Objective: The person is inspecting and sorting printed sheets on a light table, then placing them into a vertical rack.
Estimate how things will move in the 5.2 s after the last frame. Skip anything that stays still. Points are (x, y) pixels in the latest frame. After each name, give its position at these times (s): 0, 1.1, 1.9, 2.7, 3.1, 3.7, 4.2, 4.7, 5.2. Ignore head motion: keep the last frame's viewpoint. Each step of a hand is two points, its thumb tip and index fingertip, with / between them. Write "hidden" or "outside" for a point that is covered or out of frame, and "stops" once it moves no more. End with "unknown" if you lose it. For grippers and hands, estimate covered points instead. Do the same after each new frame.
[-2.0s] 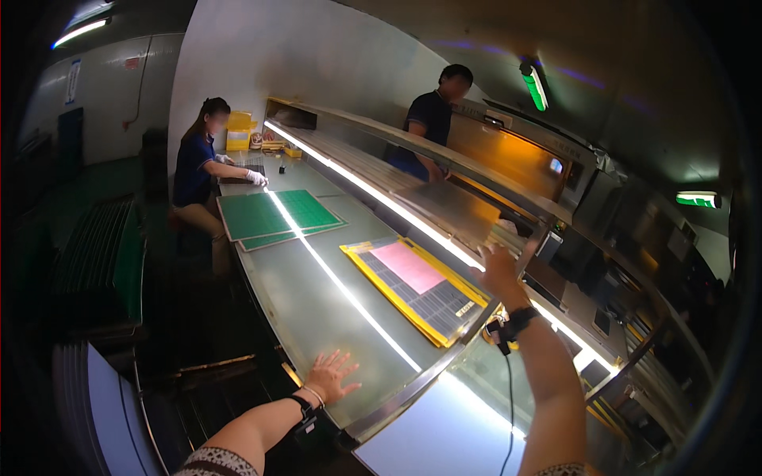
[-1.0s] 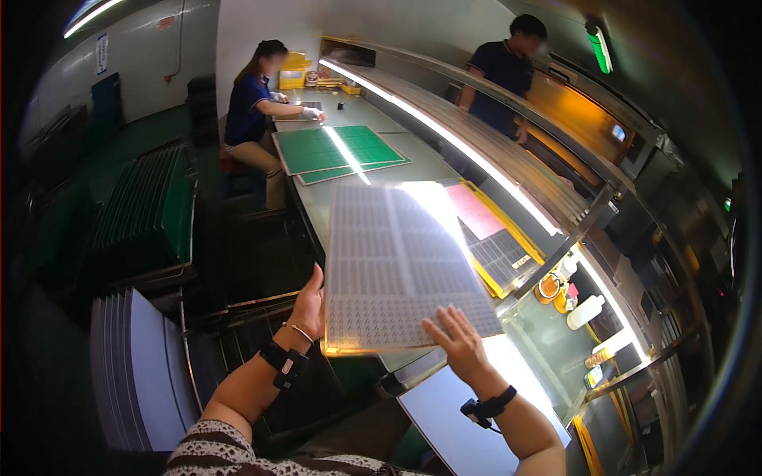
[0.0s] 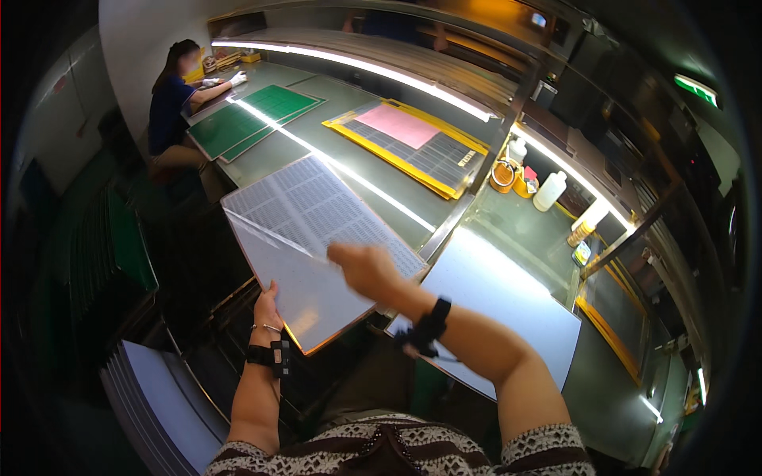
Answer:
transparent film with black printed pattern: (319, 217) (505, 337) (557, 338) (519, 318) (520, 317) (523, 316) (521, 313) (526, 313) (522, 304)
white copper-edged panel: (316, 252) (319, 230) stops
left hand: (274, 278)/(287, 278) (363, 270)/(360, 275) (429, 243)/(431, 246) (438, 242)/(441, 231) (441, 239)/(444, 232) (437, 240)/(439, 232) (431, 240)/(439, 230) (438, 243)/(440, 223) (437, 244)/(442, 230)
right hand: (346, 259)/(337, 259) (518, 428)/(516, 425) (537, 429)/(539, 433) (535, 437)/(539, 440) stops

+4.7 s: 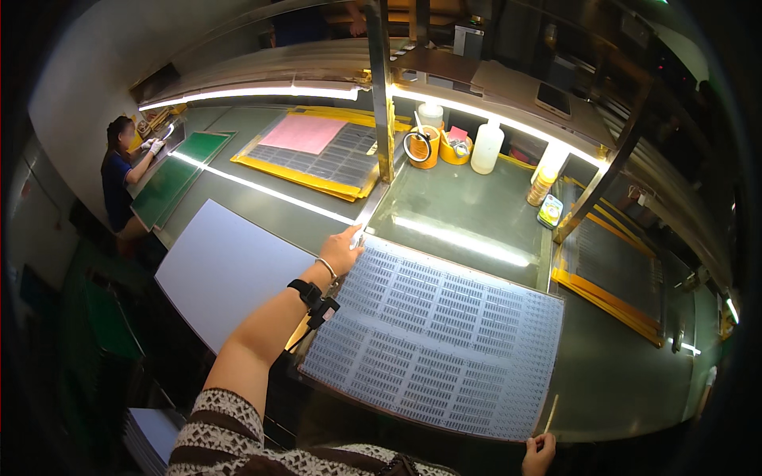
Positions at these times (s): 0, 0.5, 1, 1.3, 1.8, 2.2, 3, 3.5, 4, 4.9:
left hand: (361, 251)/(359, 227) (363, 250)/(365, 233) (358, 245)/(364, 237) (357, 249)/(361, 239) (370, 250)/(367, 233) (374, 249)/(371, 230) (369, 253)/(367, 232) (353, 253)/(355, 231) (339, 257)/(345, 235) (305, 366)/(307, 374)
right hand: (531, 439)/(535, 442) (529, 442)/(535, 446) (538, 419)/(548, 398) (561, 323)/(562, 301) (563, 311)/(564, 296) (564, 309)/(564, 297) (559, 331)/(566, 313) (547, 333)/(559, 307) (538, 334)/(553, 304) (537, 433)/(530, 445)

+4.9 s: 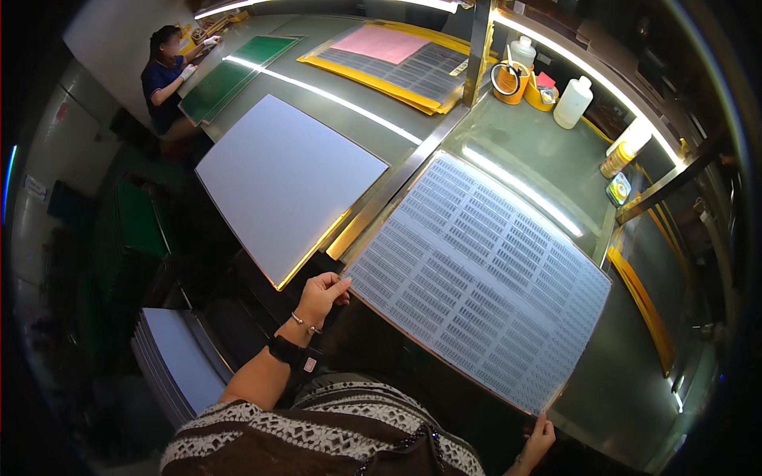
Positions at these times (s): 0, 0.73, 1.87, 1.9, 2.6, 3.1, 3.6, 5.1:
transparent film with black printed pattern: (486, 281) (506, 305) (499, 264) (499, 264) (494, 277) (491, 278) (492, 281) (490, 292)
white copper-edged panel: (486, 281) (507, 307) (490, 323) stops
left hand: (348, 280)/(347, 289) (370, 314)/(355, 319) (462, 207)/(457, 196) (461, 219)/(456, 209) (451, 214)/(453, 180) (452, 215)/(457, 183) (453, 216)/(457, 187) (453, 221)/(453, 184)
right hand: (546, 413)/(535, 424) (576, 432)/(579, 434) (486, 199)/(495, 197) (489, 198)/(499, 197) (478, 204)/(472, 188) (481, 204)/(481, 192) unknown

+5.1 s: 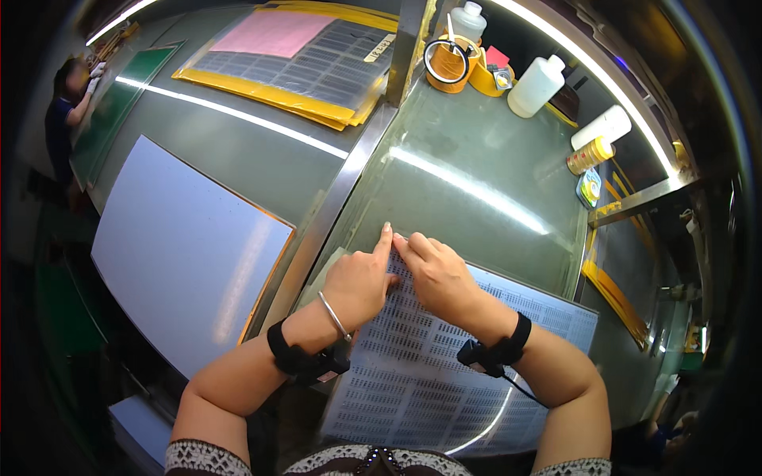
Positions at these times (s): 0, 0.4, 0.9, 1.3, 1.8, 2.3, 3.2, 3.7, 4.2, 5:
transparent film with black printed pattern: (455, 363) (465, 364) (468, 364) (472, 364) (490, 374) (452, 354) (494, 365) (481, 363) (484, 364) (502, 357)
white copper-edged panel: (455, 363) (455, 363) (455, 363) (455, 363) (472, 358) (439, 346) (438, 353) stops
left hand: (393, 280)/(385, 227) (396, 276)/(385, 226) (387, 269)/(384, 223) (371, 258)/(378, 221) (384, 266)/(374, 223) (523, 396)/(549, 361) (550, 363)/(569, 332) stops
right hand: (416, 270)/(402, 235) (414, 274)/(408, 237) (563, 357)/(585, 339) (522, 422)/(542, 400) (538, 439)/(530, 445) (480, 453)/(473, 459) (561, 356)/(580, 331) (566, 351)/(571, 334) (564, 360)/(582, 333) (562, 364)/(578, 336)

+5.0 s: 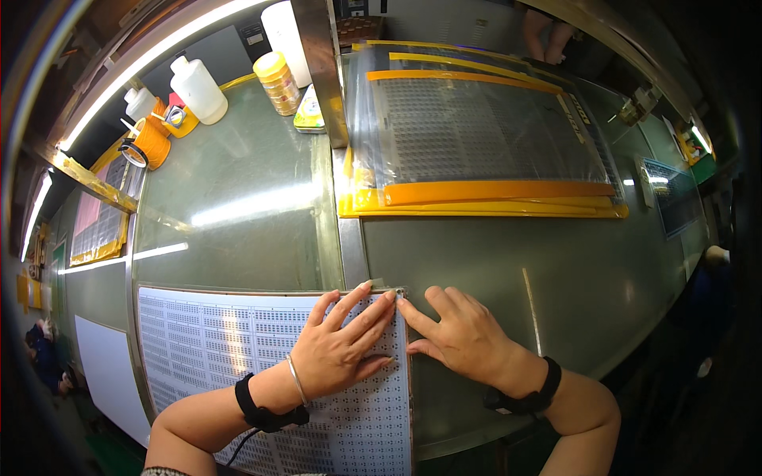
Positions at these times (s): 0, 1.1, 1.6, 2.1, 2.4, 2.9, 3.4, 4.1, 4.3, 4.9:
transparent film with black printed pattern: (268, 378) (277, 386) (253, 384) (261, 364) (269, 351) (246, 378) (240, 384) (235, 386) (237, 381) (240, 382)
white copper-edged panel: (268, 378) (284, 380) (281, 357) (257, 367) (259, 359) (273, 357) stops
left hand: (384, 362)/(389, 309) (185, 382)/(163, 368) (176, 424)/(189, 426) (184, 425)/(194, 433) (198, 438)/(209, 447) (208, 440)/(213, 445) (196, 439)/(193, 442) (195, 443)/(191, 447) (198, 442)/(195, 446) (197, 438)/(211, 445)
right hand: (417, 348)/(407, 304) (406, 361)/(395, 324) (437, 446)/(438, 422) (368, 467)/(358, 445) (397, 459)/(395, 440) (227, 470)/(200, 445) (227, 463)/(203, 443) (227, 465)/(205, 453) (230, 464)/(207, 452) (216, 459)/(201, 447)

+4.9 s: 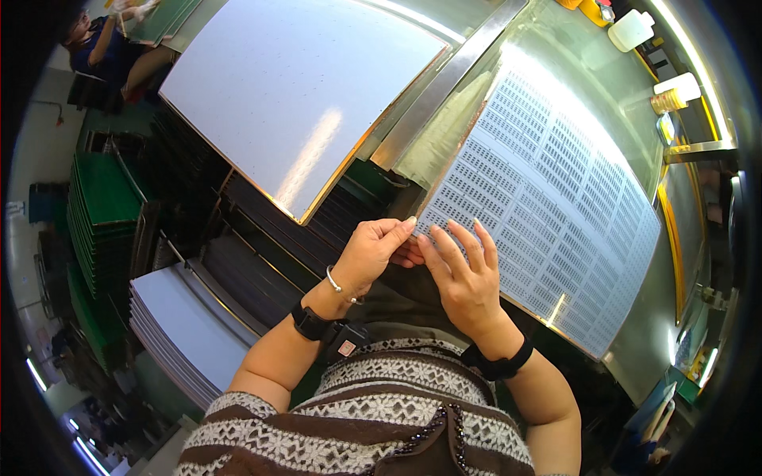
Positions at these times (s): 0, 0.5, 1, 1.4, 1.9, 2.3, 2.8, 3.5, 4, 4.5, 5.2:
transparent film with black printed pattern: (550, 208) (551, 208) (553, 210) (551, 205) (556, 209) (562, 218) (572, 211) (547, 198) (551, 179) (545, 183) (547, 189)
left hand: (411, 221)/(421, 240) (410, 220)/(421, 237) (426, 236)/(424, 247) (426, 237)/(423, 247) (407, 227)/(394, 239) (390, 215)/(377, 229) (440, 227)/(459, 161) (496, 145)/(504, 93) (500, 151)/(515, 76) unknown
right hand: (440, 266)/(431, 239) (433, 274)/(429, 242) (425, 268)/(432, 215) (595, 253)/(614, 229) (573, 295)/(583, 265) (598, 327)/(616, 304) (562, 287)/(568, 244) (519, 74)/(530, 68) (525, 68)/(536, 68) (526, 84)/(519, 61) (527, 92)/(517, 77)

